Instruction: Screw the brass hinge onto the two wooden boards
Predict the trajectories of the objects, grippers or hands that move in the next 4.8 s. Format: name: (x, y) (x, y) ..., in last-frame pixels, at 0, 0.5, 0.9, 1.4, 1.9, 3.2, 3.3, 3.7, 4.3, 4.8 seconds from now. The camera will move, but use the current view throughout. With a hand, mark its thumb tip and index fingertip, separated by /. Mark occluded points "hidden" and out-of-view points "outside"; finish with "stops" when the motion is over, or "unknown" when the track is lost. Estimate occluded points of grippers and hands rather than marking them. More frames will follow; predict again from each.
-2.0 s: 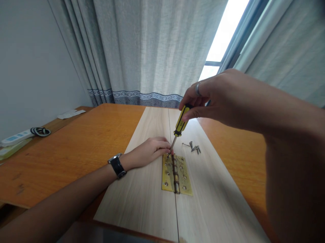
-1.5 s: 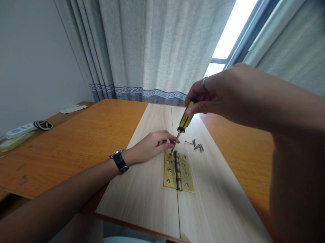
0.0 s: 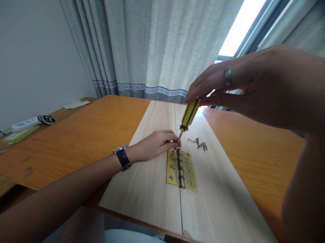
right hand: (203, 97)/(189, 104) (194, 96)/(190, 100) (197, 101)/(193, 106) (187, 98)/(180, 107) (201, 107)/(181, 108) (195, 103)/(179, 106) (195, 101)/(180, 106) (192, 111)/(192, 114) (186, 108)/(181, 106) (192, 103)/(179, 112)

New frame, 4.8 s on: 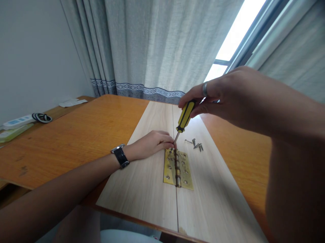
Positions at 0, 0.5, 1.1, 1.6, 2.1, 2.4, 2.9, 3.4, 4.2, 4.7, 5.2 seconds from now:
small metal screw: (171, 150) (172, 151) (171, 151) (171, 151) (173, 149) (175, 148) (183, 147) (178, 149) (178, 153) (175, 150) (175, 154)
left hand: (175, 145)/(177, 151) (174, 144)/(178, 149) (175, 144)/(176, 151) (175, 145)/(175, 152) (175, 145)/(175, 153) (175, 146)/(177, 153) (176, 145)/(176, 154) (176, 146)/(175, 155) (176, 148)/(173, 157) (176, 146)/(173, 155) (177, 150)/(177, 158)
right hand: (189, 106)/(177, 113) (181, 112)/(189, 114) (173, 102)/(186, 110) (193, 106)/(178, 111) unknown

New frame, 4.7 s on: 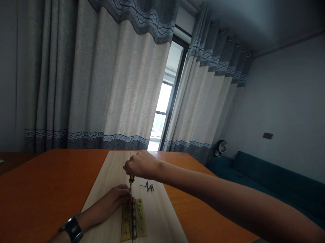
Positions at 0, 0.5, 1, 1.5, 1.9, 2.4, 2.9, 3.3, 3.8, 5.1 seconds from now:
small metal screw: (129, 200) (129, 203) (127, 203) (127, 204) (128, 200) (125, 205) stops
left hand: (131, 196)/(130, 207) (132, 199)/(133, 208) (132, 193)/(134, 201) (133, 195)/(132, 204) (132, 194)/(133, 203) (130, 194)/(131, 203) (130, 196)/(133, 201) (129, 197)/(131, 204) stops
right hand: (125, 169)/(131, 170) (130, 181)/(131, 172) (122, 170)/(130, 170) (131, 183)/(129, 178) (132, 183)/(134, 177) (132, 177)/(126, 177) (124, 186)/(132, 176) (129, 176)/(129, 176) (129, 186)/(129, 178) (126, 184)/(129, 177)

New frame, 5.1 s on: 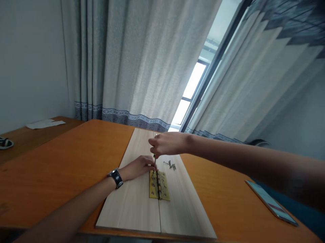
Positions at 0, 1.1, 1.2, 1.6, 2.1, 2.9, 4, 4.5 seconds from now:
yellow and black screwdriver: (155, 155) (161, 158) (160, 157) stops
right hand: (156, 157)/(157, 152) (158, 159)/(164, 152) (155, 160)/(162, 151) (157, 155)/(153, 152) (156, 160)/(164, 151) (156, 161)/(162, 154) (158, 154)/(157, 154) (153, 160)/(162, 156)

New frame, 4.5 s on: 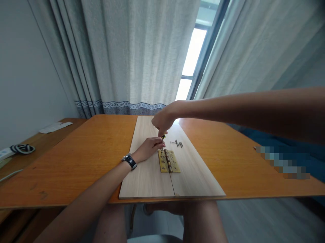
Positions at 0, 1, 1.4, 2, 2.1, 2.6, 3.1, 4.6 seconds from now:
yellow and black screwdriver: (164, 136) (163, 137) (164, 136) (165, 135) (164, 135) (168, 135) (167, 136) (189, 124)

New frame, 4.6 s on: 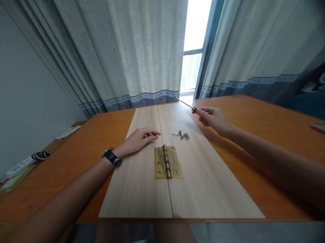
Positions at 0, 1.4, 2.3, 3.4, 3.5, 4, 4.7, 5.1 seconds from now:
yellow and black screwdriver: (194, 109) (191, 119) (181, 114) (159, 130) (156, 131) (149, 131) (155, 131) (150, 131)
small metal screw: (175, 135) (156, 152) (158, 154) (158, 153) (158, 153) (158, 154) (153, 155) (146, 157)
left hand: (158, 138)/(161, 138) (155, 153)/(163, 147) (160, 157)/(157, 149) (161, 159)/(155, 150) (161, 159)/(155, 150) (161, 158)/(159, 150) (162, 154)/(162, 146) (163, 139)/(162, 146)
right hand: (194, 111)/(193, 117) (191, 120)/(190, 123) (186, 113)/(186, 111) (158, 112)/(160, 120) (154, 114)/(157, 122) (146, 120)/(144, 119) (150, 127)/(156, 110) (151, 118)/(146, 105)

